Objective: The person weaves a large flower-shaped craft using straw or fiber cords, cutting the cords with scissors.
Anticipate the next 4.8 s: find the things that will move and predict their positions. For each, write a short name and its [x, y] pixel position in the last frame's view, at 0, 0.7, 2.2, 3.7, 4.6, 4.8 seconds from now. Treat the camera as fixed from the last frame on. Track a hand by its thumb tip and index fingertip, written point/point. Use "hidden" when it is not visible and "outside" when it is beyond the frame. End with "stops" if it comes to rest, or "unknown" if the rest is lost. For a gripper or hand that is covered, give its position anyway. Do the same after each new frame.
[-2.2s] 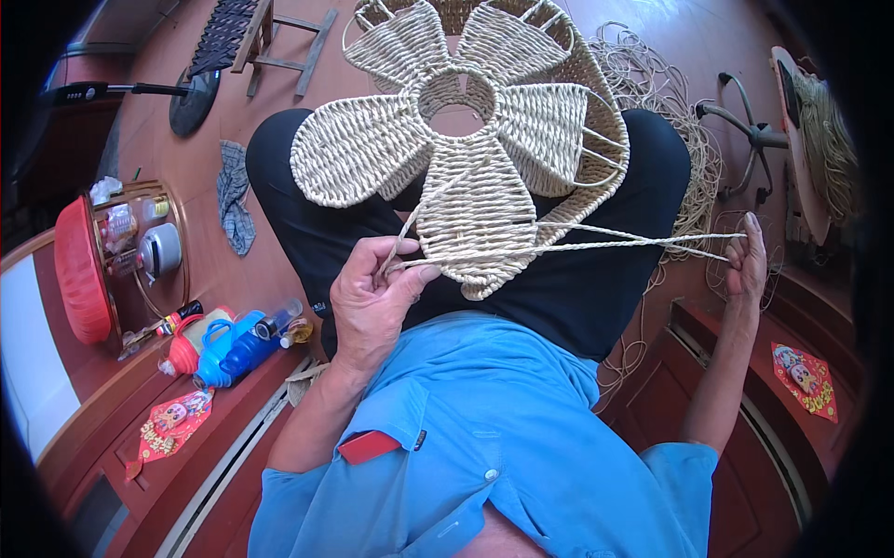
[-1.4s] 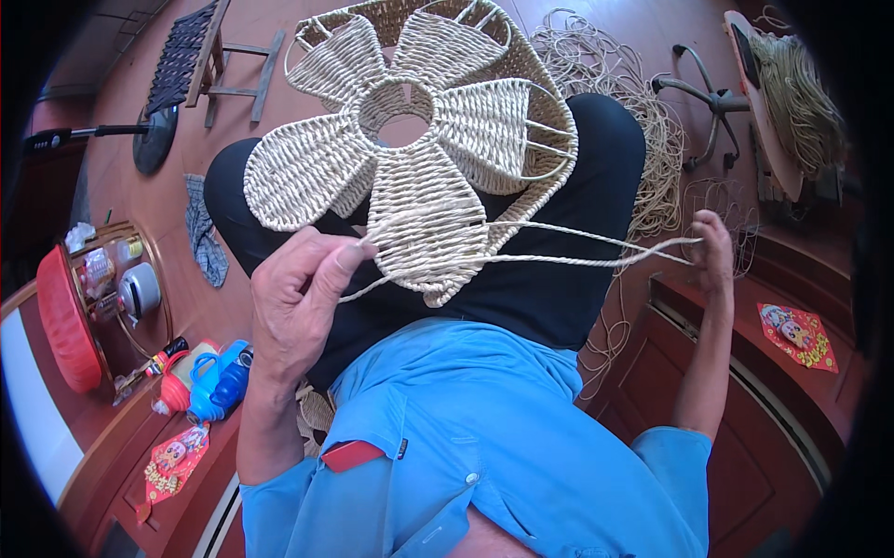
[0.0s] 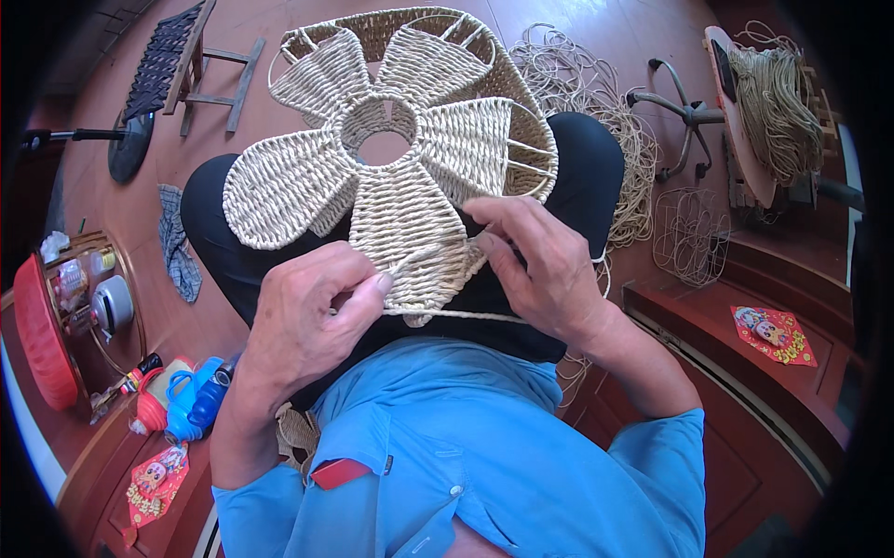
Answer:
flower-shaped woven basket: [384, 173] [386, 170] [383, 166] [403, 163] [399, 179] [400, 179]
twisted straw weaving cord: [482, 315] [527, 324] [546, 178] [494, 222] [581, 249] [581, 248]
left hand: [377, 283]/[362, 288] [402, 269]/[383, 285] [121, 235]/[136, 226] [437, 299]/[440, 280] [418, 294]/[435, 271] [418, 295]/[436, 269]
right hand: [485, 241]/[474, 215] [476, 238]/[462, 230] [675, 149]/[681, 145] [512, 226]/[508, 229] [488, 261]/[495, 262] [494, 265]/[501, 265]

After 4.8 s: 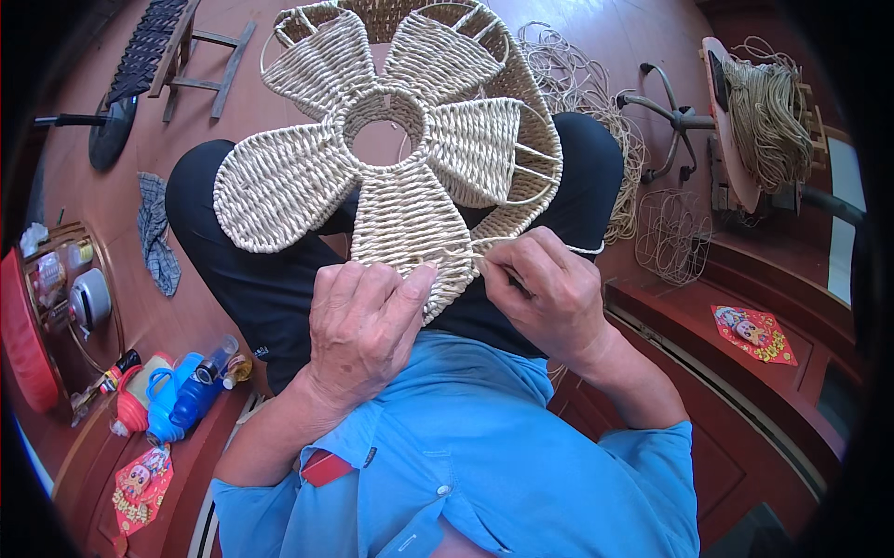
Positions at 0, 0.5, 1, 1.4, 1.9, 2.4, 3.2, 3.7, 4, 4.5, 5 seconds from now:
flower-shaped woven basket: [388, 172] [391, 169] [396, 161] [397, 161] [405, 162] [410, 159] [420, 154] [426, 153] stops
twisted straw weaving cord: [581, 250] [583, 251] [582, 246] [581, 247] [560, 242] [559, 243] [545, 239] stops
left hand: [414, 292]/[435, 267] [413, 296]/[427, 269] [390, 265]/[405, 214] [403, 278]/[418, 228] [404, 279]/[401, 219] [401, 284]/[386, 204] [401, 293]/[374, 212] [398, 294]/[373, 215] [400, 294]/[374, 215] [390, 289]/[380, 230] [382, 276]/[391, 259]
right hand: [493, 264]/[502, 264] [467, 257]/[479, 254] [452, 249]/[460, 244] [453, 249]/[459, 245] [443, 276]/[426, 259] [430, 269]/[432, 255] [391, 269]/[389, 258] [395, 276]/[380, 264] [410, 287]/[385, 265] [413, 285]/[382, 267] [411, 293]/[387, 267]

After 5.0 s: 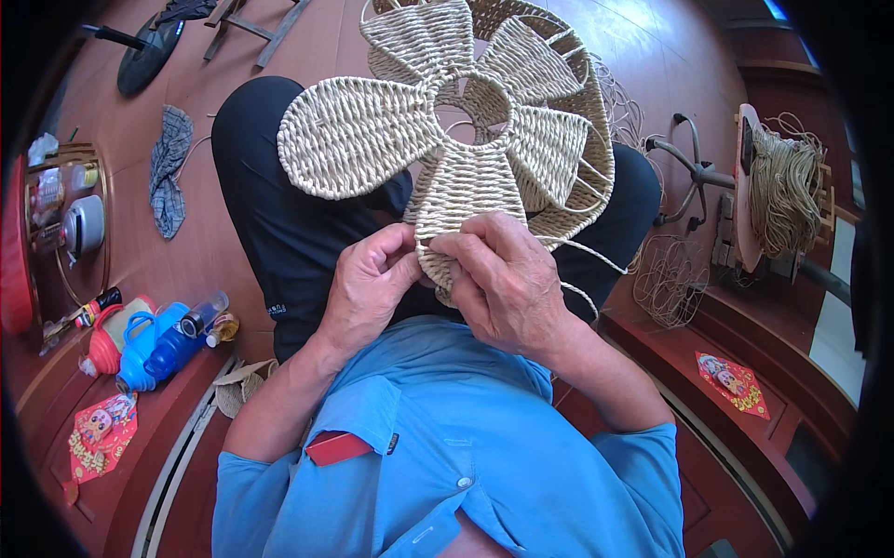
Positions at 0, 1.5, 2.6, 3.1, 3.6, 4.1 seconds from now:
flower-shaped woven basket: [471, 153] [464, 146] [454, 165] [461, 159] stops
twisted straw weaving cord: [592, 254] [241, 264] [377, 253] [415, 255] [429, 232] [348, 214]
left hand: [430, 254]/[440, 239] [102, 289]/[96, 297] [369, 250]/[351, 267] [419, 250]/[395, 255] [408, 219]/[400, 218] [385, 263]/[398, 244]
right hand: [457, 276]/[444, 244] [478, 272]/[526, 197] [454, 291]/[507, 218] [460, 283]/[489, 219] [422, 254]/[430, 240] [441, 236]/[455, 231]

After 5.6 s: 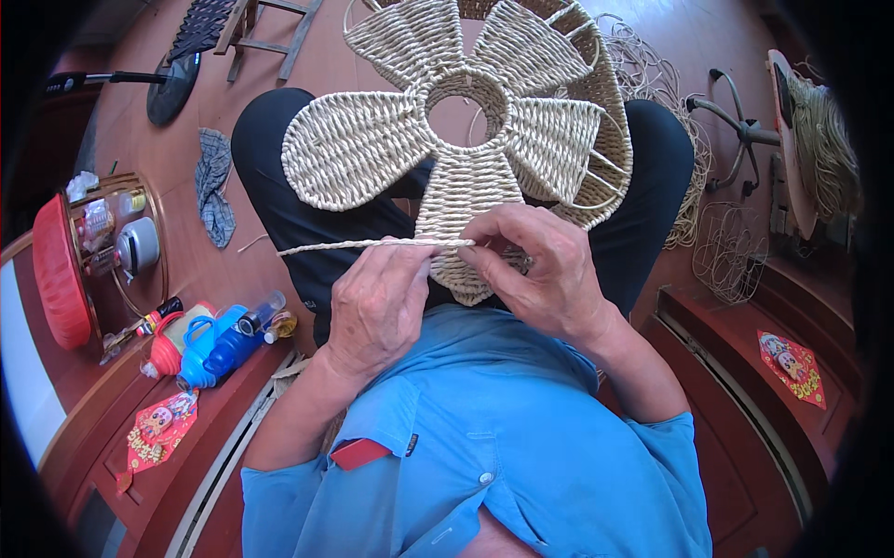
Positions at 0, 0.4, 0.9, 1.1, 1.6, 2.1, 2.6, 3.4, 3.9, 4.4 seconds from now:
twisted straw weaving cord: [363, 244] [362, 250] [377, 294] [380, 313] [381, 287] [369, 261] [369, 251] [364, 258] [362, 260] [362, 249]
left hand: [418, 266]/[432, 240] [418, 277]/[434, 242] [414, 278]/[436, 250] [412, 285]/[437, 252] [424, 277]/[437, 244] [406, 265]/[406, 226] [447, 244]/[420, 182] [450, 244]/[426, 184] [450, 248]/[434, 202] [444, 248]/[448, 232]
right hand: [469, 251]/[477, 236] [471, 269]/[478, 256] [480, 299]/[481, 288] [482, 305]/[475, 296] [482, 287]/[484, 278] [473, 259]/[477, 249] [473, 250]/[480, 238] [469, 252]/[469, 239] [465, 259]/[464, 242] [475, 255]/[468, 239]

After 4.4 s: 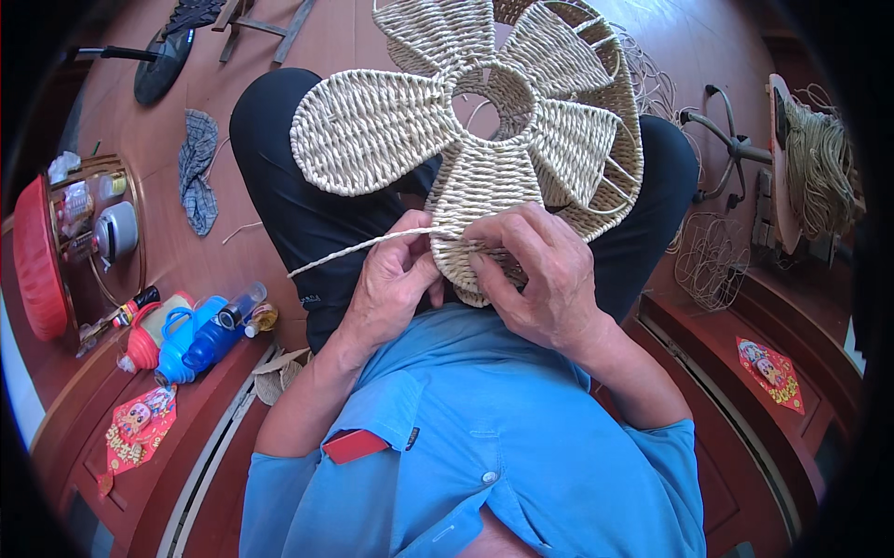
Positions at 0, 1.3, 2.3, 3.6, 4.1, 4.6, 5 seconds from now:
twisted straw weaving cord: [366, 244] [288, 267] [367, 246] stops
left hand: [449, 246]/[453, 231] [127, 313]/[121, 294] [444, 263]/[464, 232] [456, 275]/[477, 231] [457, 275]/[472, 230] [456, 272]/[474, 224] [464, 272]/[481, 226]
right hand: [484, 256]/[479, 239] [516, 236]/[511, 216] [493, 278]/[492, 245] [496, 281]/[494, 252] [496, 258]/[499, 250] [496, 252]/[498, 241] [496, 255]/[495, 242]

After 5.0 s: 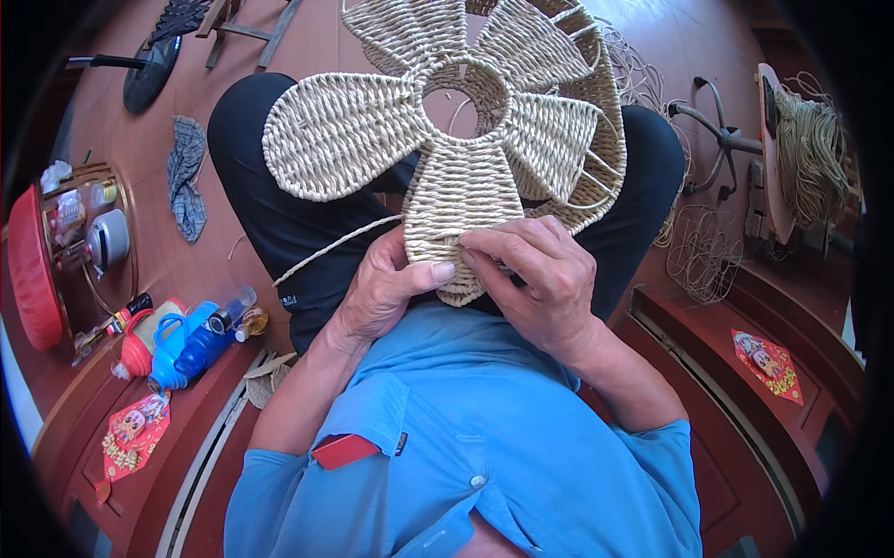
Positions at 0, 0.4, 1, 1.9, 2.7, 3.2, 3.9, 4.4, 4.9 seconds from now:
twisted straw weaving cord: [338, 241] [338, 241] [338, 241] [332, 246] [340, 253] [346, 266] [393, 260] [349, 251] [324, 238]
left hand: [443, 270]/[461, 223] [443, 272]/[455, 225] [447, 267]/[454, 220] [449, 266]/[456, 227] [450, 262]/[453, 222] [478, 291]/[505, 230] [72, 269]/[80, 247] [458, 302]/[465, 250] [423, 241]/[432, 233]
right hand: [475, 252]/[473, 239] [476, 251]/[474, 240] [473, 248]/[475, 238] [462, 265]/[465, 252] [463, 248]/[466, 222] [555, 275]/[557, 250] [685, 220]/[674, 213] [506, 276]/[499, 262] [535, 237]/[544, 181]

